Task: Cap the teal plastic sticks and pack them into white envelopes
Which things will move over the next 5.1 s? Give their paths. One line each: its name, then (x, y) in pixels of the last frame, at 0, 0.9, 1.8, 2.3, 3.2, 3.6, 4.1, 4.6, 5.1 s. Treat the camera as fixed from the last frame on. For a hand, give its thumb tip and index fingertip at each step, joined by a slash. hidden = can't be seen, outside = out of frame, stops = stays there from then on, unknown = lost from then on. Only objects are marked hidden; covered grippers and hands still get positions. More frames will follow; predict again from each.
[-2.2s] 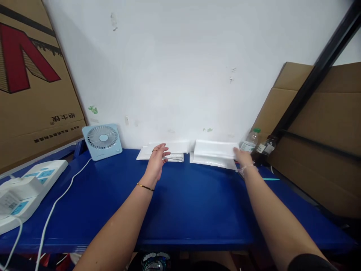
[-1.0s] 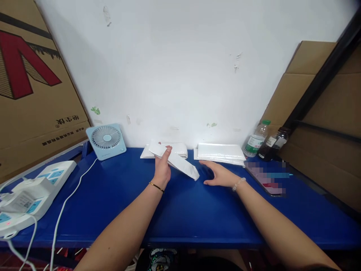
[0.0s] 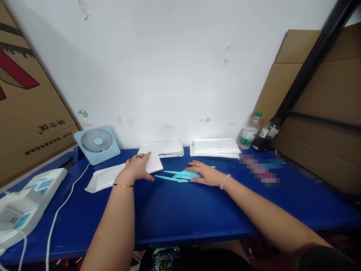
bunch of teal plastic sticks: (182, 176) (209, 179) stops
left hand: (155, 174)/(153, 153) (177, 168)/(175, 167) (183, 172)/(181, 173) (185, 173)/(181, 171) (187, 169)/(185, 168) (182, 164)/(180, 168) (188, 170)/(186, 170) (179, 166)/(177, 164) (189, 171)/(186, 174)
right hand: (192, 182)/(186, 170) (201, 162)/(200, 164) (197, 170)/(200, 169) (200, 171)/(202, 169) (215, 174)/(215, 172) (207, 166)/(209, 167) (209, 176)/(210, 175) (212, 170)/(214, 168) (208, 172)/(208, 171)

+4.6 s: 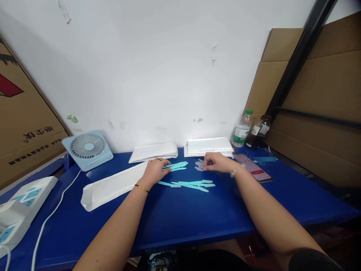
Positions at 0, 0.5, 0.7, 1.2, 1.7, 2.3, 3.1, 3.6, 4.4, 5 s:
teal plastic stick: hidden hidden (167, 185) (167, 185) (167, 185) (167, 185) (182, 173) (175, 167) (181, 168) (187, 180)
left hand: (171, 168)/(170, 166) (181, 173)/(179, 176) (173, 166)/(171, 169) (184, 176)/(182, 176) (175, 170)/(174, 168) (176, 169)/(175, 171) (181, 175)/(179, 178) (178, 170)/(175, 172) (181, 171)/(178, 173) (188, 180)/(185, 182)
right hand: (205, 170)/(206, 169) (200, 173)/(201, 172) (204, 167)/(204, 167) (205, 179)/(205, 179) (203, 181)/(204, 177) (203, 167)/(203, 168) (193, 172)/(195, 177) (196, 163)/(198, 164) (193, 165)/(194, 166) (196, 163)/(199, 166)

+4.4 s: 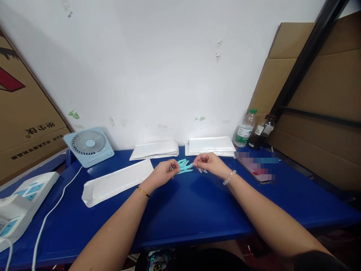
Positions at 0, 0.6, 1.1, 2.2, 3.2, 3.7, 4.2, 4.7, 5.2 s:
teal plastic stick: (182, 167) (188, 178) (184, 187) stops
left hand: (182, 170)/(179, 172) (188, 178)/(186, 180) (177, 173)/(179, 170) (179, 168)/(178, 169) (173, 166)/(172, 166) (176, 166)/(175, 167) (176, 169)/(176, 167) (172, 163)/(171, 166) (173, 162)/(173, 166)
right hand: (194, 164)/(195, 165) (197, 162)/(200, 165) (198, 165)/(200, 168) (199, 166)/(200, 168) (202, 167)/(202, 169) (194, 165)/(194, 167) (205, 163)/(203, 165) (203, 164)/(203, 166) (199, 159)/(201, 157)

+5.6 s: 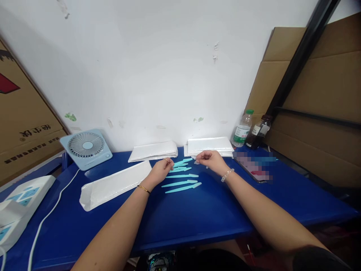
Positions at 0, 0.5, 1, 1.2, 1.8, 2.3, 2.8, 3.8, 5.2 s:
right hand: (196, 162)/(197, 160) (195, 169)/(194, 166) (209, 166)/(207, 166) (207, 163)/(206, 164) (198, 161)/(197, 159) (197, 162)/(195, 160) (197, 161)/(195, 160) (199, 164)/(198, 165) (195, 162)/(195, 163)

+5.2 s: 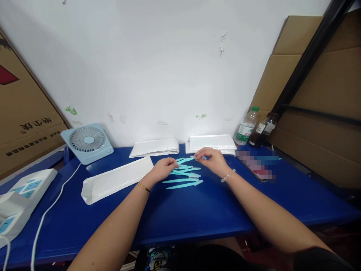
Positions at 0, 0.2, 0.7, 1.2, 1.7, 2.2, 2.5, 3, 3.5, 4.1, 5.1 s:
left hand: (177, 164)/(177, 169) (177, 164)/(176, 170) (177, 164)/(176, 169) (178, 166)/(178, 171) (173, 165)/(173, 165) (172, 163)/(172, 165) (173, 162)/(173, 164) (176, 162)/(175, 165) (174, 163)/(174, 162) (167, 161)/(167, 162) (172, 160)/(173, 161)
right hand: (197, 159)/(196, 160) (197, 159)/(196, 161) (197, 159)/(197, 160) (194, 164)/(192, 165) (203, 160)/(201, 159) (202, 160)/(202, 161) (199, 158)/(199, 158) (196, 160)/(195, 159) (201, 159)/(200, 158) (208, 156)/(208, 158) (196, 157)/(196, 157)

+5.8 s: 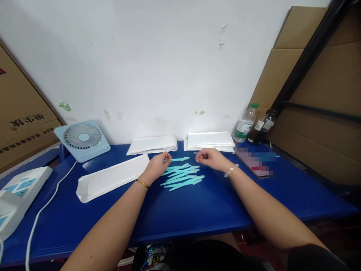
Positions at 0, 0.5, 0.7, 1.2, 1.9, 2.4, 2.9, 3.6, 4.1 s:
bunch of teal plastic sticks: (182, 176) (182, 176) (182, 176) (182, 176) (182, 176) (182, 176) (182, 176) (183, 171) (186, 169)
left hand: (171, 160)/(171, 161) (173, 166)/(174, 162) (173, 165)/(174, 164) (175, 159)/(176, 161) (169, 153)/(168, 159) (168, 152)/(168, 157) (173, 156)/(172, 160) (176, 177)/(176, 174) (175, 176)/(179, 168)
right hand: (196, 162)/(195, 160) (197, 165)/(195, 166) (190, 166)/(191, 165) (193, 158)/(195, 158) (196, 154)/(197, 157) (195, 153)/(196, 155) (192, 157)/(193, 159) (187, 178)/(182, 171) (194, 149)/(186, 152)

